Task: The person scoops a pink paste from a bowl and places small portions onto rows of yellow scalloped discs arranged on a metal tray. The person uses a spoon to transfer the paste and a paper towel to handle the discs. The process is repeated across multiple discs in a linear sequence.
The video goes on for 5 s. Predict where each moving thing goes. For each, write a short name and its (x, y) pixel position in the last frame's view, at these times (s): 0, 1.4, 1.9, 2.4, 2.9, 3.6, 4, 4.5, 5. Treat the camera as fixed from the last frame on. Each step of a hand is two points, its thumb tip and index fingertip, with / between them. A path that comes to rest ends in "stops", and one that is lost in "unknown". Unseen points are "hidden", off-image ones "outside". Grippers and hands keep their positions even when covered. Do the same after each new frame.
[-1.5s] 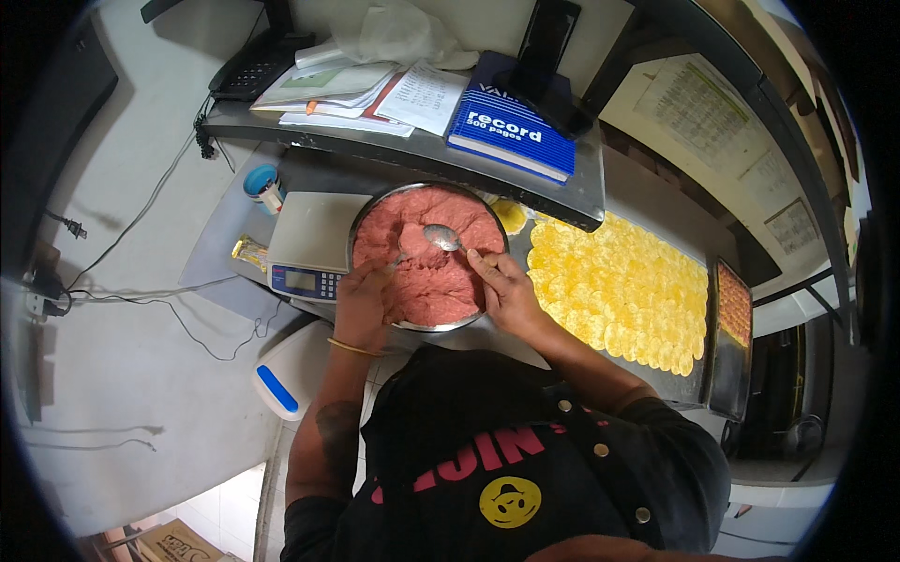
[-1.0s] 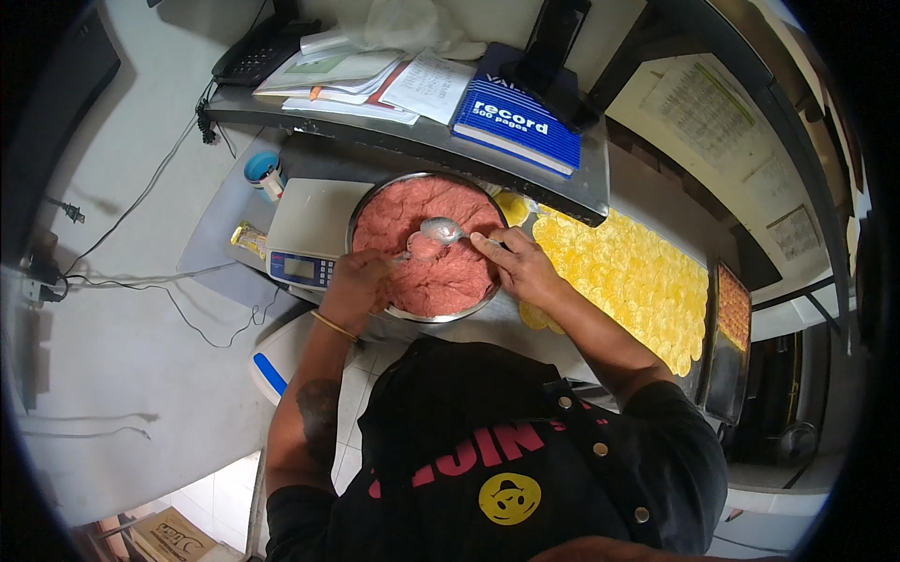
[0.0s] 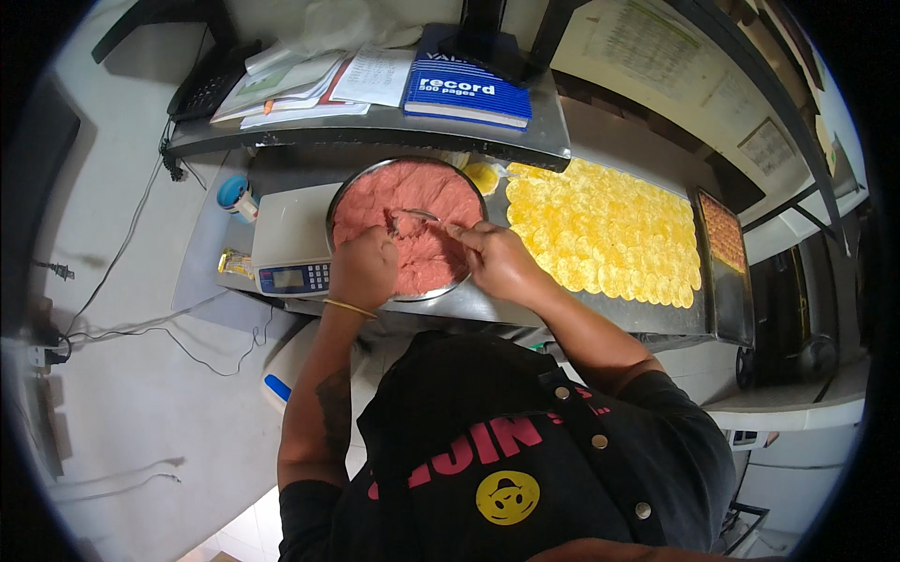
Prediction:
metal tablespoon: (426, 215) (595, 169) (427, 236) (423, 231) (412, 205) (412, 211) (419, 199) (434, 204) (421, 212)
round metal measuring spoon: (391, 228) (386, 247) (403, 248) (391, 262) (388, 232) (384, 234) (384, 238) (377, 223) (389, 226)
left hand: (386, 241)/(384, 247) (372, 269)/(367, 272) (395, 264)/(390, 267) (385, 283)/(378, 289) (372, 264)/(374, 270) (377, 248)/(381, 246) (367, 252)/(371, 262) (372, 229)/(370, 232) (384, 243)/(381, 247)
right hand: (470, 252)/(448, 227) (592, 198)/(593, 188) (479, 247)/(466, 237) (454, 229)/(454, 230) (450, 233)/(434, 217) (457, 244)/(435, 223) (463, 227)/(442, 207) (475, 237)/(458, 218) (464, 246)/(443, 228)

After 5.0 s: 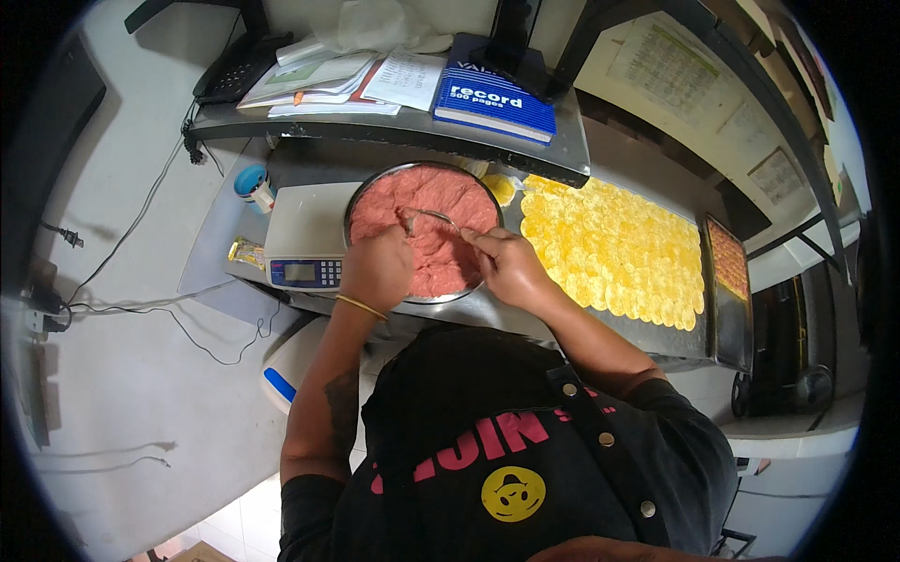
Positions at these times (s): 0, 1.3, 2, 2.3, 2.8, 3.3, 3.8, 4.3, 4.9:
metal tablespoon: (440, 216) (614, 194) (422, 182) (407, 205) (436, 204) (430, 209) (442, 214) (445, 216) (460, 208)
round metal measuring spoon: (408, 228) (402, 256) (407, 250) (396, 253) (406, 234) (412, 226) (403, 229) (407, 239) (402, 213)
left hand: (402, 243)/(398, 247) (391, 268)/(386, 254) (397, 266)/(389, 267) (387, 273)/(381, 274) (384, 260)/(388, 266) (398, 241)/(406, 247) (391, 244)/(395, 249) (390, 251)/(393, 260) (394, 218)/(393, 223)
right hand: (481, 253)/(461, 234) (610, 224)/(610, 216) (453, 195)/(449, 188) (436, 210)/(433, 206) (470, 232)/(456, 219) (469, 246)/(450, 219) (477, 251)/(460, 225) (491, 242)/(465, 219) (492, 248)/(475, 227)

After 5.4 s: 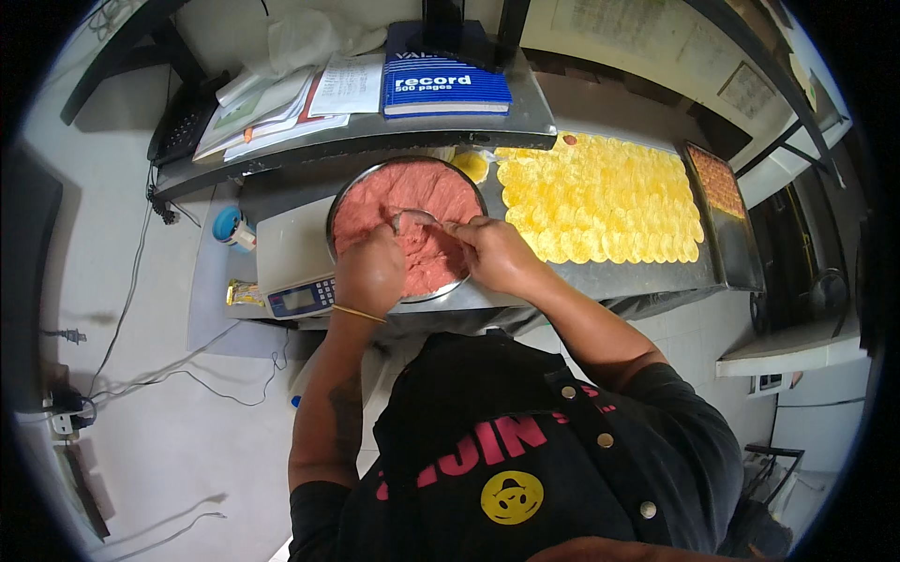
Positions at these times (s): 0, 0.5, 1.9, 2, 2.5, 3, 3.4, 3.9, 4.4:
metal tablespoon: (426, 216) (481, 225) (416, 225) (425, 208) (433, 232) (420, 211) (424, 237) (395, 218) (400, 218)
round metal measuring spoon: (395, 225) (404, 240) (400, 253) (393, 257) (388, 253) (379, 252) (386, 261) (374, 239) (379, 235)
left hand: (391, 241)/(386, 242) (397, 258)/(390, 248) (390, 274)/(388, 271) (385, 280)/(379, 280) (375, 275)/(372, 275) (368, 273)/(371, 275) (375, 283)/(379, 285) (365, 250)/(369, 256) (374, 243)/(381, 246)
right hand: (467, 242)/(447, 226) (502, 244)/(485, 233) (459, 236)/(448, 222) (460, 220)/(457, 209) (468, 247)/(454, 239) (454, 245)/(437, 223) (449, 242)/(438, 235) (439, 260)/(418, 234) (443, 261)/(418, 235)

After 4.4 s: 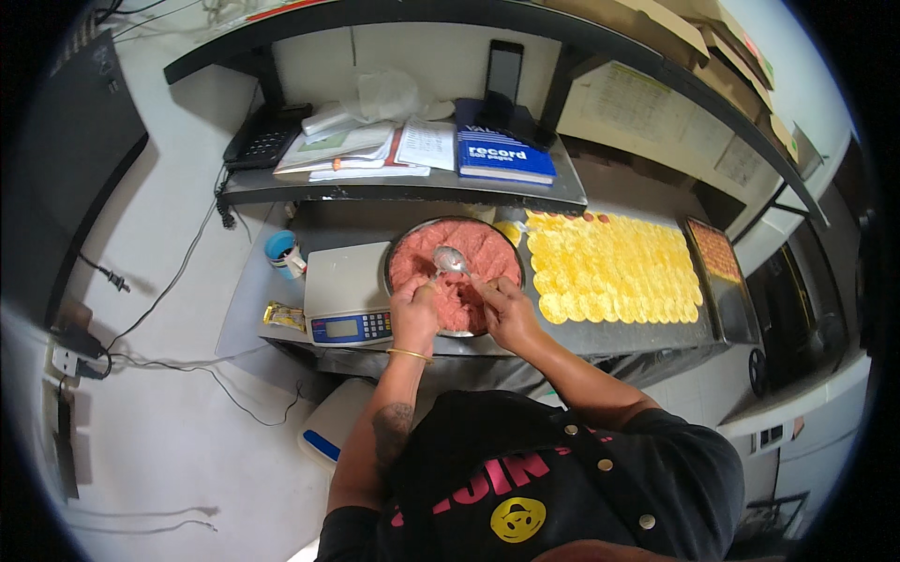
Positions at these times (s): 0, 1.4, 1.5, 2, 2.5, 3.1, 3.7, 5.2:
metal tablespoon: (456, 263) (459, 258) (465, 259) (474, 260) (472, 286) (655, 205) (566, 253) (467, 260)
round metal measuring spoon: (436, 275) (449, 277) (434, 266) (441, 268) (452, 278) (423, 295) (445, 289) (444, 277)
left hand: (430, 282)/(436, 285) (436, 279)/(436, 285) (426, 270)/(423, 277) (435, 279)/(431, 284) (447, 290)/(444, 289) (411, 308)/(408, 311) (438, 303)/(435, 300) (440, 293)/(443, 290)
right hand: (488, 304)/(471, 277) (491, 288)/(474, 264) (495, 295)/(479, 272) (507, 298)/(494, 278) (502, 297)/(489, 290) (661, 234)/(661, 221) (586, 272)/(581, 264) (503, 287)/(487, 266)

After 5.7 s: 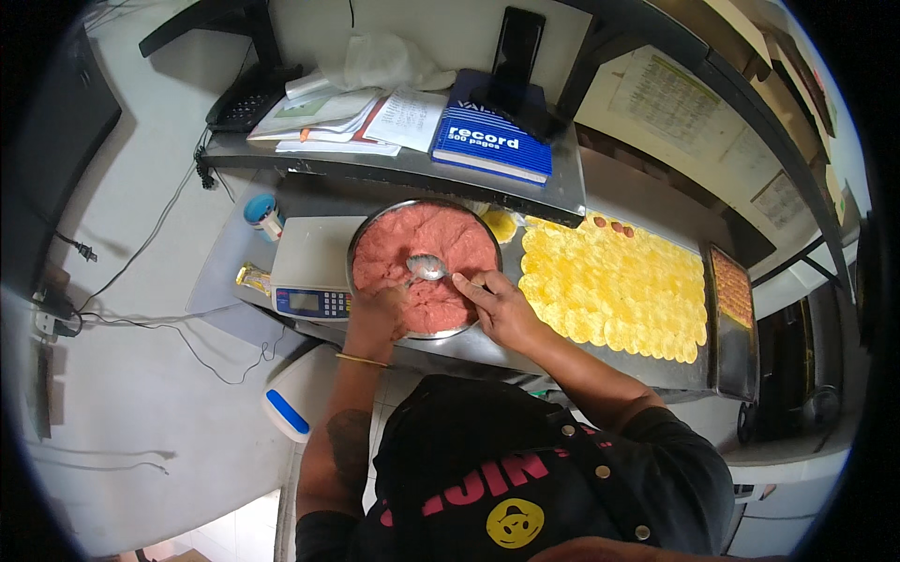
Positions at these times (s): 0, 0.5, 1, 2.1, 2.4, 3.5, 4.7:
metal tablespoon: (435, 268) (454, 257) (456, 250) (533, 281) (676, 236) (478, 257) (440, 250)
round metal measuring spoon: (411, 281) (405, 271) (403, 255) (420, 284) (404, 289) (417, 293) (399, 285)
left hand: (398, 292)/(405, 290) (387, 289)/(387, 297) (395, 263)/(393, 269) (408, 292)/(402, 297) (385, 301)/(381, 305) (397, 308)/(396, 306) (380, 308)/(381, 312)
right hand: (478, 305)/(454, 277) (491, 291)/(472, 268) (489, 291)/(470, 267) (549, 307)/(539, 294) (671, 270)/(672, 257) (510, 289)/(505, 274) (474, 268)/(453, 258)

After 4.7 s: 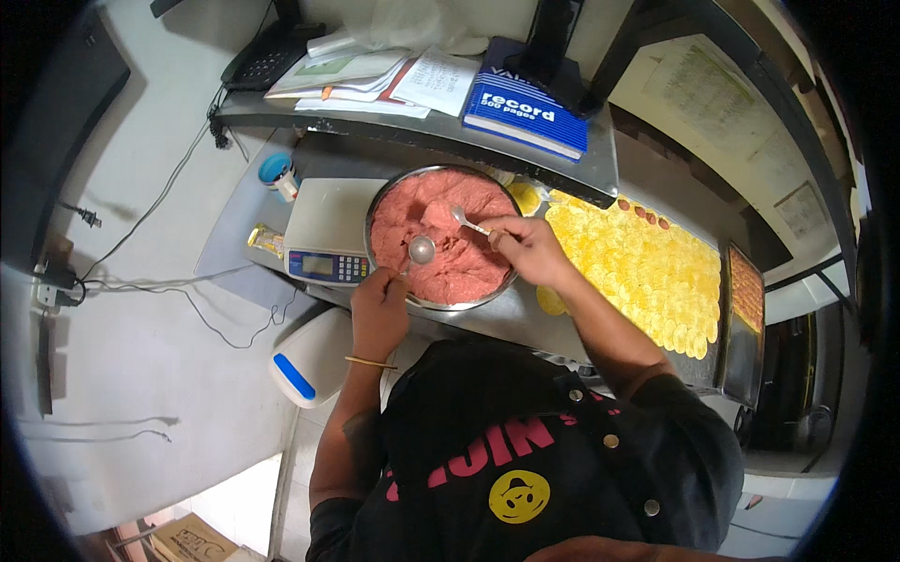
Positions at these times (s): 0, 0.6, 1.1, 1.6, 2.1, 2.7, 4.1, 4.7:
metal tablespoon: (464, 219) (450, 236) (483, 227) (481, 217) (481, 224) (476, 265) (467, 247) (471, 249)
round metal measuring spoon: (419, 253) (427, 248) (433, 250) (443, 250) (431, 230) (448, 248) (442, 258) (433, 263)
left hand: (398, 275)/(399, 280) (417, 263)/(424, 264) (415, 263)/(415, 272) (431, 255)/(430, 265) (420, 230)/(415, 238) (433, 260)/(426, 266) (432, 272)/(442, 258) (421, 283)/(416, 284)
right hand: (497, 240)/(477, 228) (497, 272)/(476, 243) (519, 264)/(501, 237) (513, 257)/(495, 230) (512, 270)/(495, 242) (499, 286)/(485, 275) (505, 269)/(493, 254) (497, 254)/(482, 250)

